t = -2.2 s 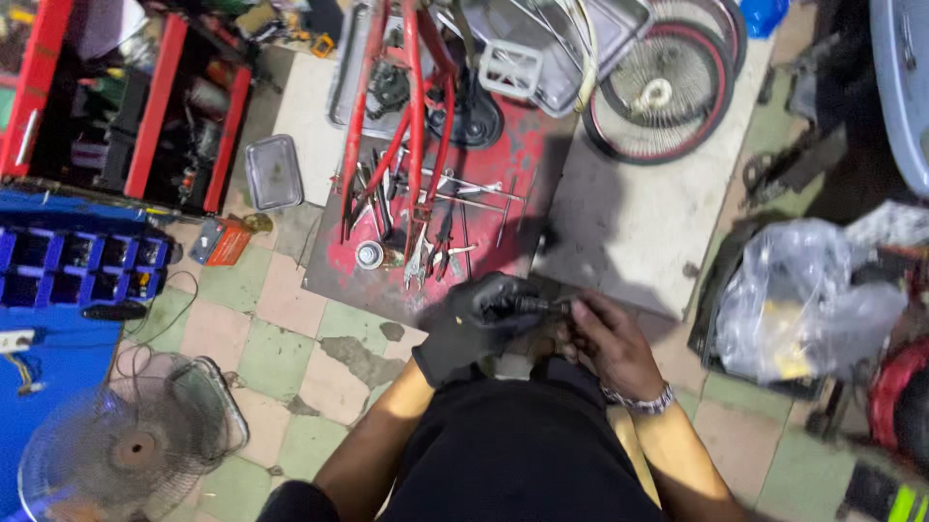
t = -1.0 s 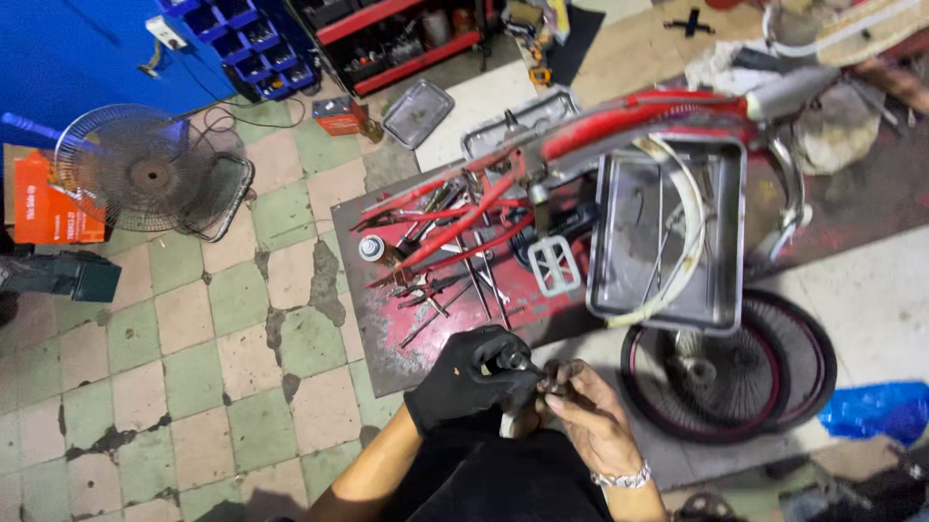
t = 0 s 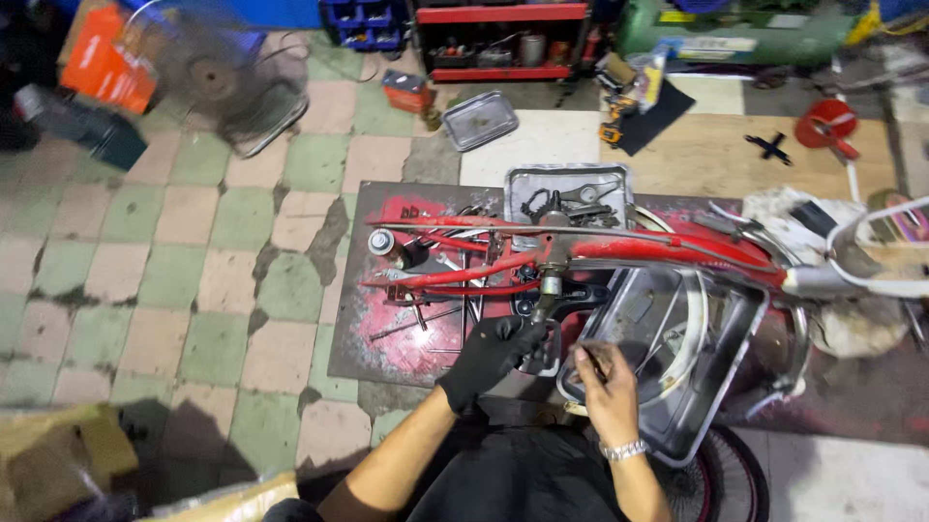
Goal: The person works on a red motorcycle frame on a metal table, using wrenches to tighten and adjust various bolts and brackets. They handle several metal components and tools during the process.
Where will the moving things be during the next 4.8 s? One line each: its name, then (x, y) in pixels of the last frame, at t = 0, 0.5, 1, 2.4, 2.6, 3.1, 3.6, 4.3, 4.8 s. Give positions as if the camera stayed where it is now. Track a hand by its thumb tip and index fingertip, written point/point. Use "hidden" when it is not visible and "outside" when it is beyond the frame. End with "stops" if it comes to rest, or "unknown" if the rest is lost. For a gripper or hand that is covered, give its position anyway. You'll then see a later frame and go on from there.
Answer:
metal crank puller tool: (536, 331) (549, 311) (547, 301) (550, 291) (555, 291) (551, 302) stops
left hand: (538, 331)/(544, 339) (546, 300)/(569, 311) (540, 298)/(564, 303) (551, 298)/(568, 312) (556, 299)/(567, 312) (537, 298)/(567, 309) (559, 302)/(551, 314) (545, 300)/(563, 313) (538, 301)/(563, 310)
right hand: (578, 352)/(577, 344) (541, 325)/(542, 302) (544, 312)/(540, 300) (546, 327)/(545, 297) (550, 321)/(545, 292) (550, 315)/(545, 295) (547, 317)/(548, 296) (547, 313)/(543, 296) (550, 314)/(553, 295)

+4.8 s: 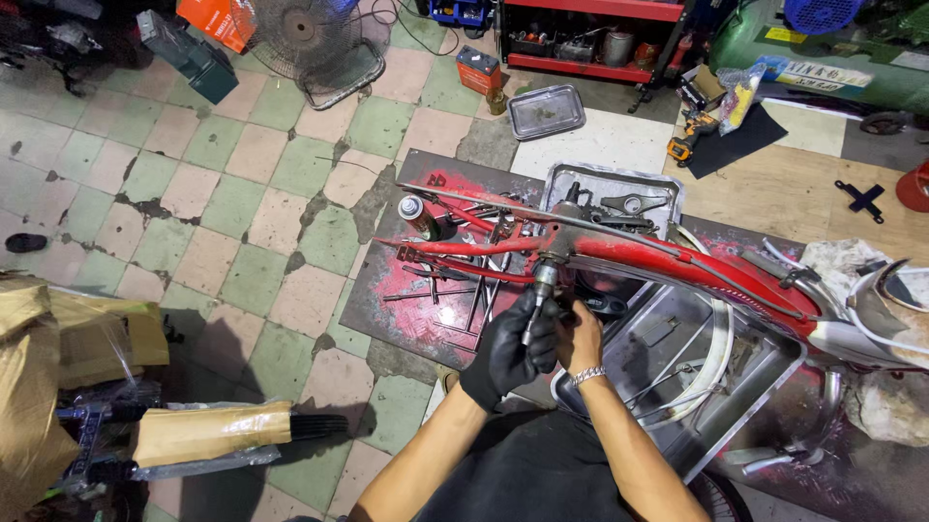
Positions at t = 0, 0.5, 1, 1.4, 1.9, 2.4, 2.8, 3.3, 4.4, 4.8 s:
metal crank puller tool: (539, 297) (545, 289) (546, 290) (544, 294) (551, 294) (554, 288) stops
left hand: (528, 294)/(550, 309) (528, 294)/(547, 307) (550, 297)/(545, 318) (527, 299)/(547, 315) (530, 296)/(556, 309) (533, 293)/(558, 309) (554, 290)/(565, 314) (560, 289)/(562, 304) (551, 296)/(562, 317) (539, 294)/(570, 307)
right hand: (549, 313)/(558, 296) (555, 318)/(557, 293) (550, 310)/(557, 296) (551, 317)/(556, 309) (570, 314)/(575, 303) (571, 312)/(576, 299) (571, 311)/(573, 298) (571, 316)/(570, 300) (574, 313)/(574, 298) (575, 311)/(578, 296)

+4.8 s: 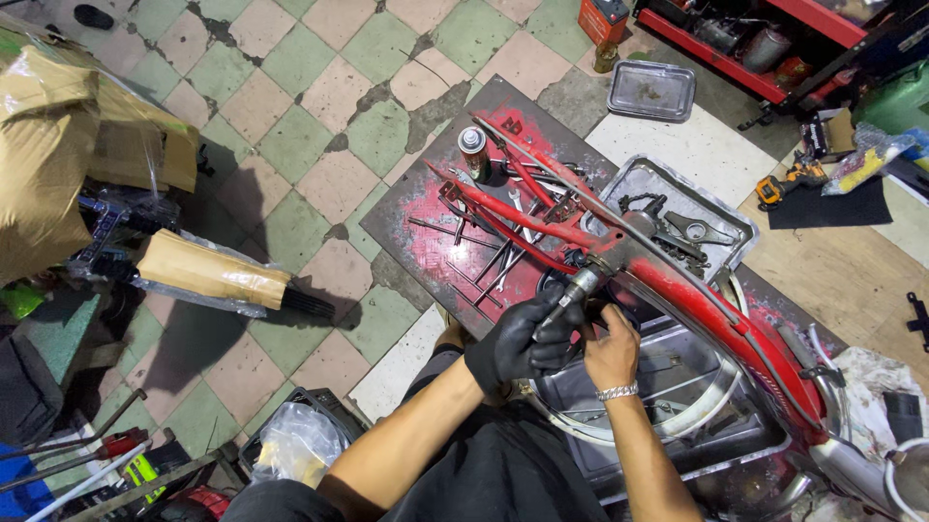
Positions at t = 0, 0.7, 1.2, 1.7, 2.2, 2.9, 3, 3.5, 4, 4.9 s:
metal crank puller tool: (572, 294) (579, 291) (579, 292) (574, 293) (577, 291) (581, 290) (581, 289) (567, 295) (569, 302) (553, 294)
crank arm with white pedal: hidden hidden hidden hidden hidden hidden hidden (543, 333) (509, 316) (484, 296)
left hand: (552, 292)/(575, 319) (562, 292)/(578, 320) (567, 295)/(581, 328) (556, 289)/(560, 318) (572, 299)/(569, 317) (568, 296)/(573, 327) (575, 298)/(577, 329) (550, 286)/(562, 261) (544, 303)/(573, 290) (538, 291)/(562, 286)
right hand: (580, 318)/(591, 305) (583, 317)/(590, 301) (581, 319)/(593, 304) (579, 318)/(588, 304) (581, 318)/(588, 302) (582, 323)/(587, 300) (583, 321)/(587, 298) (588, 321)/(601, 318) (564, 314)/(535, 310) (538, 292)/(549, 312)

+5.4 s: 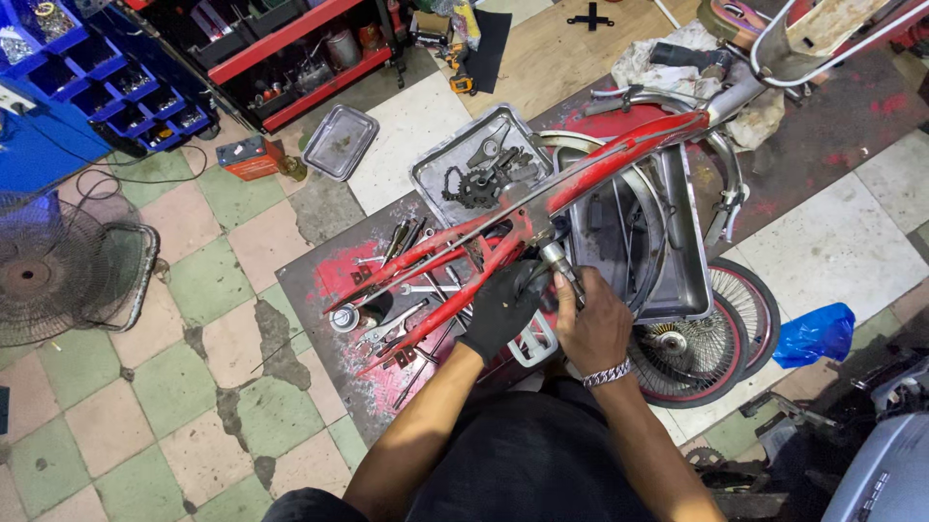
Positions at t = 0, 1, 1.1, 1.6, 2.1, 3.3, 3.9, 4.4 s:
crank arm with white pedal: (531, 341) (531, 341) (529, 343) (511, 359) (509, 366) (512, 363) (542, 330) (549, 326)
right hand: (561, 277)/(575, 277) (564, 272)/(575, 283) (566, 268)/(569, 283) (561, 269)/(559, 280) (552, 281)/(564, 275) (562, 269)/(569, 285) (558, 271)/(559, 296) (578, 260)/(558, 286)

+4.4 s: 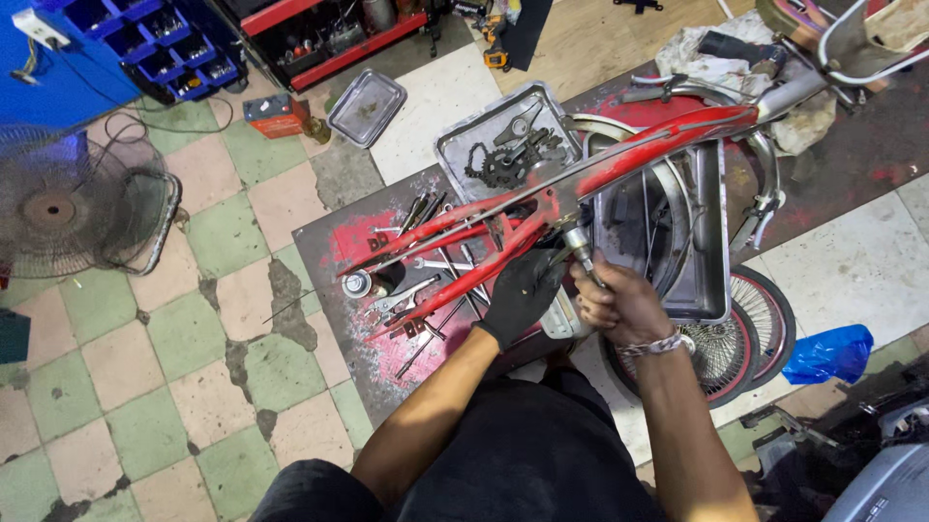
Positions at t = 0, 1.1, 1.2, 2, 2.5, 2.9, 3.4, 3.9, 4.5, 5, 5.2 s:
crank arm with white pedal: (563, 316) (542, 327) (543, 327) (544, 327) (544, 328) (546, 328) (544, 326) (541, 332) (535, 336) stops
left hand: (558, 275)/(558, 251) (546, 281)/(544, 265) (547, 279)/(547, 264) (546, 277)/(548, 264) (547, 279)/(549, 263) (549, 280)/(550, 266) (542, 286)/(548, 260) (545, 284)/(547, 262) (539, 287)/(539, 267) stops
right hand: (601, 252)/(578, 276) (575, 267)/(588, 279) (576, 268)/(586, 276) (577, 264)/(585, 270) (587, 257)/(565, 285) (582, 264)/(579, 277) (592, 260)/(568, 281) (579, 263)/(584, 277) (583, 260)/(566, 289) (585, 264)/(564, 291) (564, 273)/(572, 288)

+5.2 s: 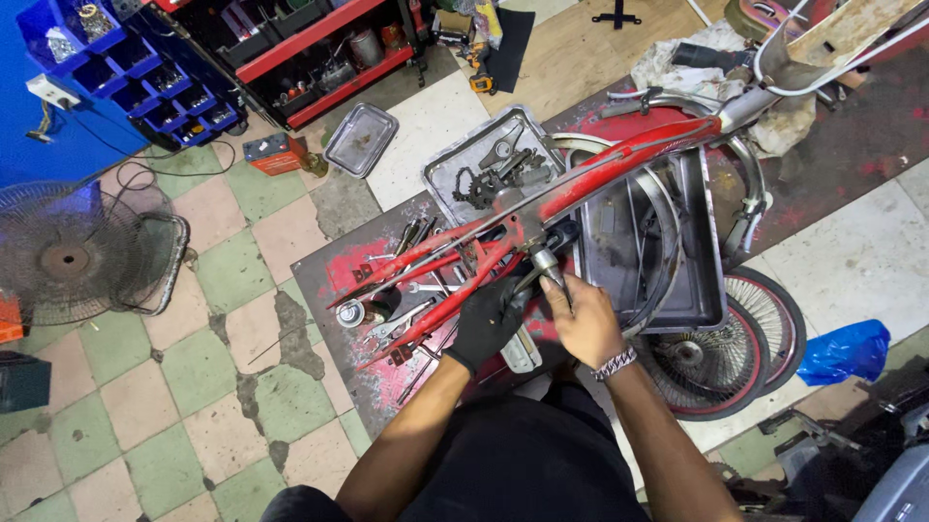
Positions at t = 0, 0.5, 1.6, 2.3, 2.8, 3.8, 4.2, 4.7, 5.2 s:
crank arm with white pedal: (520, 349) (497, 363) (492, 375) stops
left hand: (523, 299)/(524, 276) (507, 302)/(498, 291) (509, 310)/(502, 297) stops
right hand: (545, 284)/(556, 298) (547, 284)/(571, 286) stops

